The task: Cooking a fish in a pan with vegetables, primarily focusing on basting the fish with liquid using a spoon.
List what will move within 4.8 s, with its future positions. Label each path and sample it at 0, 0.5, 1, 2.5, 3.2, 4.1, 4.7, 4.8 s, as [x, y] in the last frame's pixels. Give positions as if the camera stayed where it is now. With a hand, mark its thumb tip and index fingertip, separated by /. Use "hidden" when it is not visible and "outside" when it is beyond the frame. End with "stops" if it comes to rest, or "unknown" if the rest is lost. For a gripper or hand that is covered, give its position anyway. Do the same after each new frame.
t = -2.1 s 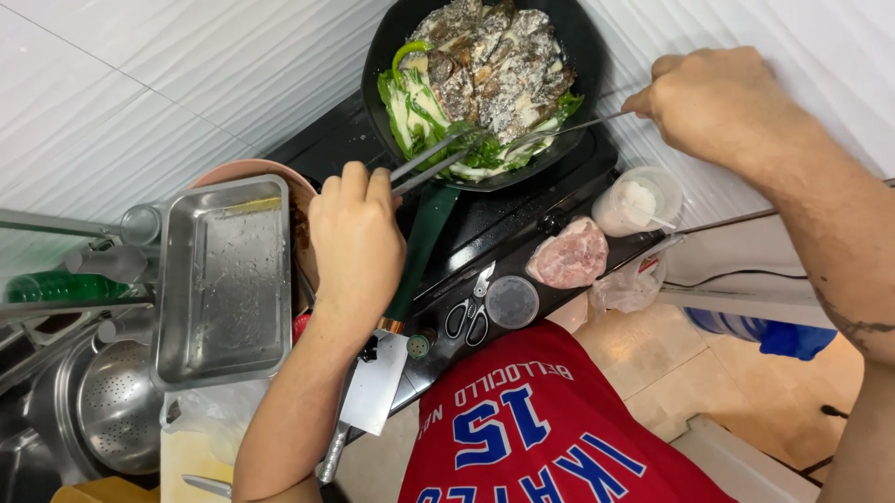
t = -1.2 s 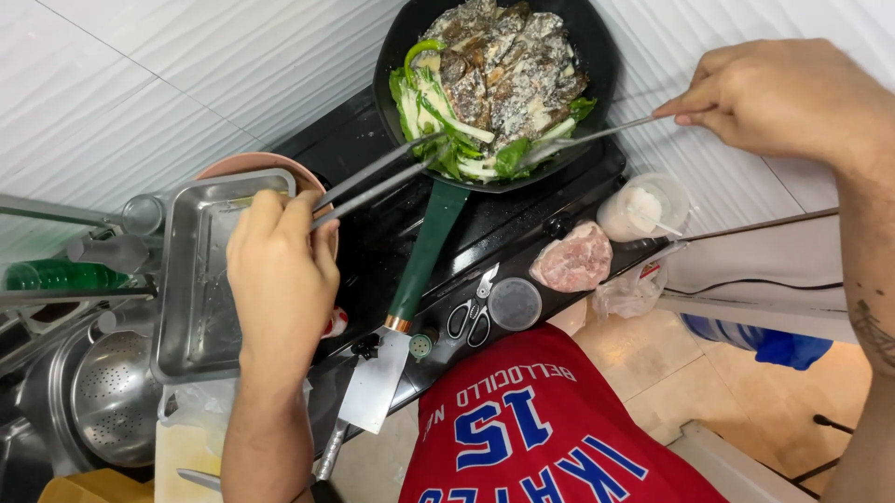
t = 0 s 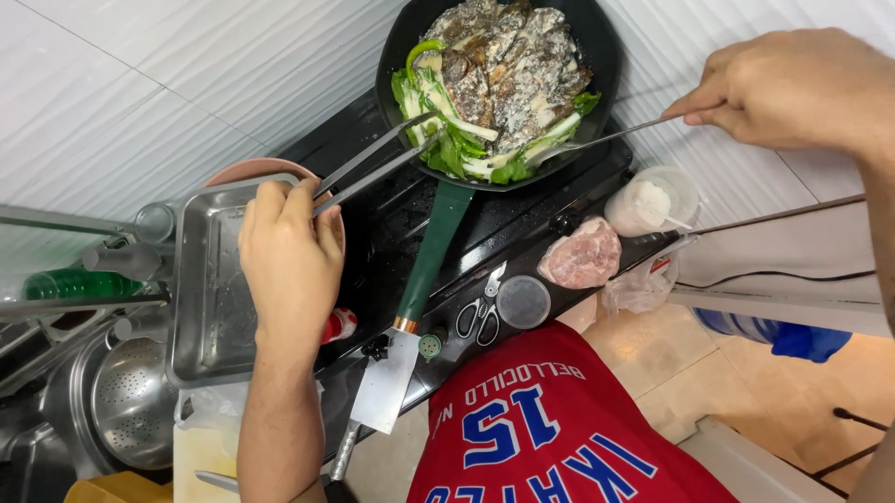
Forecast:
metal tongs: [366, 168] [365, 174] [367, 171] [362, 159] [357, 164] [369, 150] [366, 124] [367, 121]
large metal spoon: [615, 136] [609, 120] [615, 130] [606, 120] [586, 131] [555, 93] [496, 104] [500, 109]
left hand: [327, 211]/[316, 183] [328, 217]/[317, 188] [331, 215]/[319, 186] [327, 200]/[314, 167] [324, 207]/[309, 175] [322, 175]/[335, 169] [328, 142]/[325, 136] [324, 138]/[327, 135]
right hand: [701, 117]/[675, 122] [695, 108]/[675, 113] [688, 112]/[673, 115] [681, 102]/[666, 102] [680, 124]/[622, 125] [631, 88]/[612, 88] [545, 111]/[529, 121] [545, 118]/[536, 127]

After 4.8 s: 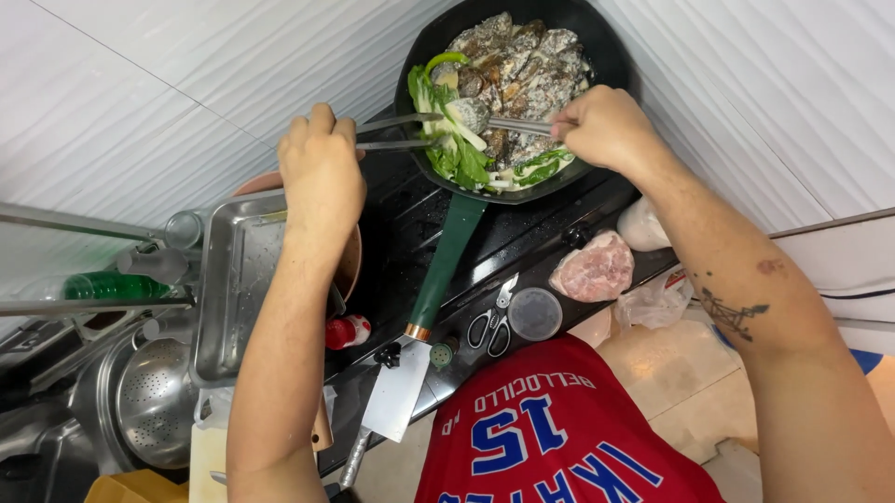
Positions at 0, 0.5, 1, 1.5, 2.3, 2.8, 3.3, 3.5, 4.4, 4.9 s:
metal tongs: [383, 136] [376, 139] [397, 139] [371, 135] [391, 141] [390, 147] [405, 157] [393, 150] [431, 154] [426, 153]
large metal spoon: [510, 124] [552, 98] [527, 123] [526, 90] [498, 90] [501, 117] [533, 130] [507, 135] [535, 129] [532, 129]
left hand: [343, 152]/[346, 148] [340, 159]/[334, 145] [355, 159]/[360, 153] [334, 156]/[329, 147] [348, 166]/[356, 152] [343, 174]/[354, 167] [360, 178]/[371, 176] [346, 178]/[357, 167] [385, 177]/[398, 170] [380, 180]/[390, 166]
right hand: [554, 134]/[546, 142] [606, 104]/[603, 110] [578, 117]/[567, 127] [570, 95]/[565, 101] [536, 98]/[533, 102] [532, 126]/[533, 126] [576, 131]/[570, 133] [538, 143]/[539, 151] [587, 128]/[581, 129] [573, 129]/[567, 133]

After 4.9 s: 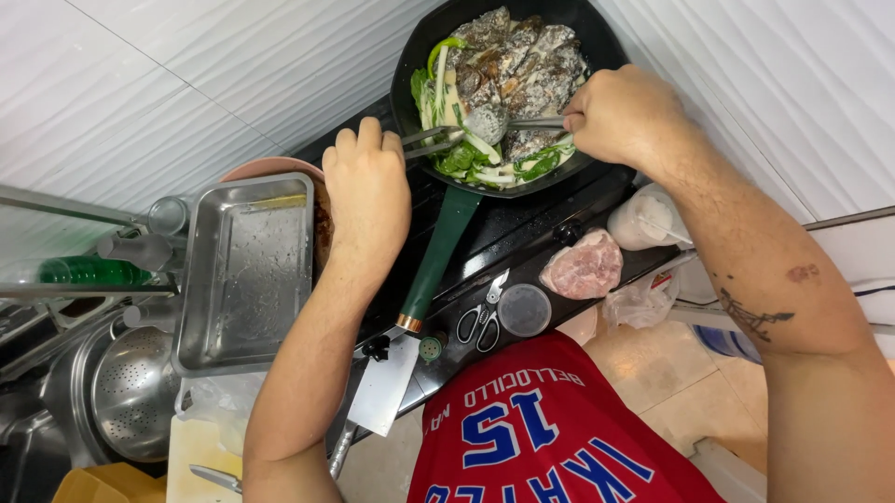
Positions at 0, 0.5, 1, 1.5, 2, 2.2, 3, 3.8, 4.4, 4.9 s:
metal tongs: [422, 144] [405, 108] [364, 124] [373, 165] [374, 145] [369, 137] [244, 312] stops
large metal spoon: [529, 123] [541, 93] [503, 99] [514, 107] [548, 150] [515, 159] [544, 174] [580, 180] [597, 181] [552, 151]
black frying pan with green handle: [509, 92] [509, 92] [509, 92] [509, 92] [509, 92] [509, 92] [509, 92] [504, 95] [511, 77] [512, 74]
left hand: [375, 169]/[385, 155] [353, 135]/[369, 124] [332, 150]/[331, 134] [337, 178]/[336, 173] [336, 167]/[338, 166] [338, 168]/[328, 145] [252, 353]/[206, 353] [465, 289]/[420, 255] [476, 276]/[458, 251] [510, 271]/[487, 252]
right hand: [569, 124]/[563, 128] [594, 101]/[588, 106] [546, 118]/[536, 116] [561, 115]/[552, 126] [614, 152]/[600, 157] [563, 161]/[552, 166] [603, 209]/[597, 198] [637, 229]/[634, 214] [656, 236]/[652, 221] [605, 182]/[600, 172]

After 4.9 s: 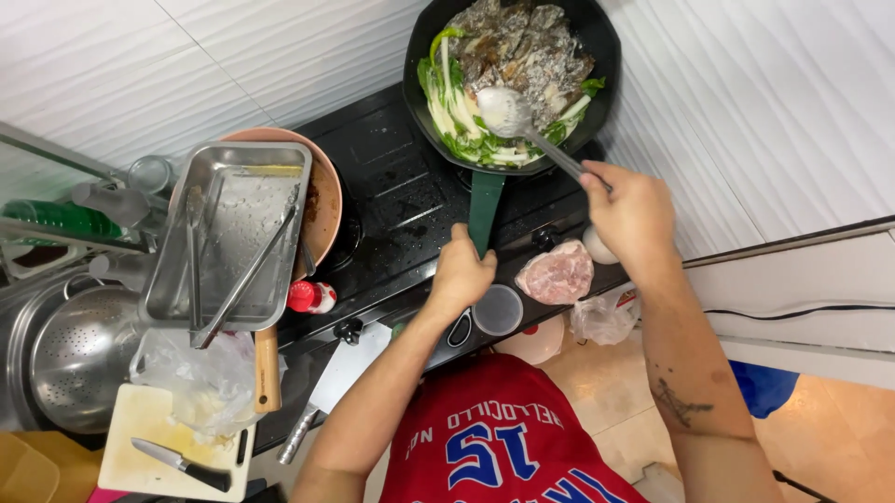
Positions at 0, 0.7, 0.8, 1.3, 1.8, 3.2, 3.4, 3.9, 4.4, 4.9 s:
large metal spoon: [543, 144] [513, 149] [514, 144] [497, 148] [517, 125] [591, 61] [613, 46] [498, 139] [516, 96] [540, 44]
right hand: [587, 178]/[584, 169] [555, 174]/[550, 166] [553, 166]/[549, 159] [541, 172]/[536, 163] [559, 149]/[557, 138] [632, 88]/[627, 83] [658, 85]/[651, 100] [539, 163]/[532, 157] [561, 121]/[554, 118] [581, 73]/[573, 61]

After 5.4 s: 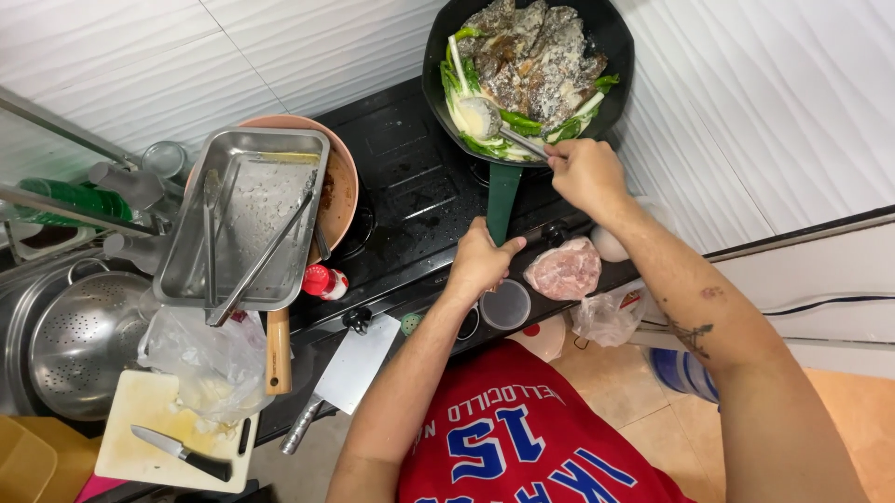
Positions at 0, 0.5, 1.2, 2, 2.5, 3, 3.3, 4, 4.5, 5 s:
large metal spoon: [513, 136] [536, 47] [517, 135] [631, 74] [531, 42] [518, 54] [521, 63] [520, 89] [498, 112] [520, 136]
curved green chili pepper: [461, 34] [461, 34] [461, 34] [461, 34] [461, 34] [467, 61] [472, 80] [481, 92] stops
right hand: [548, 165]/[541, 159] [573, 67]/[567, 63] [564, 155]/[551, 149] [671, 106]/[663, 92] [578, 68]/[566, 59] [567, 59]/[561, 62] [590, 72]/[574, 68] [563, 105]/[556, 105] [547, 151]/[528, 136] [583, 170]/[559, 154]

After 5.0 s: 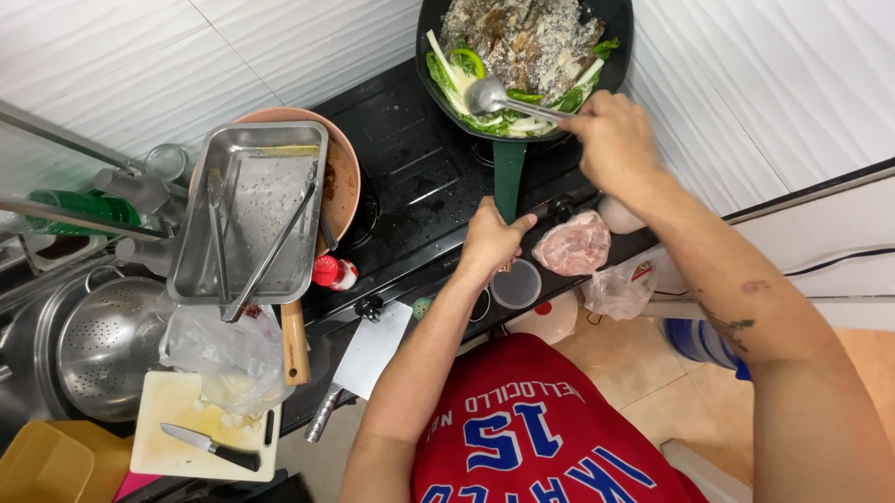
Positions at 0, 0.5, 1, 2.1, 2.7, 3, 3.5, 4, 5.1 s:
large metal spoon: [520, 106] [542, 123] [523, 60] [495, 48] [496, 83] [508, 104] [514, 111] [540, 81] [511, 118]
right hand: [587, 137]/[561, 122] [595, 140]/[579, 133] [577, 99]/[563, 85] [547, 109]/[524, 75] [525, 131]/[522, 102] [551, 133]/[534, 124] [559, 141]/[547, 133] [576, 115]/[574, 96] [552, 145]/[546, 133]

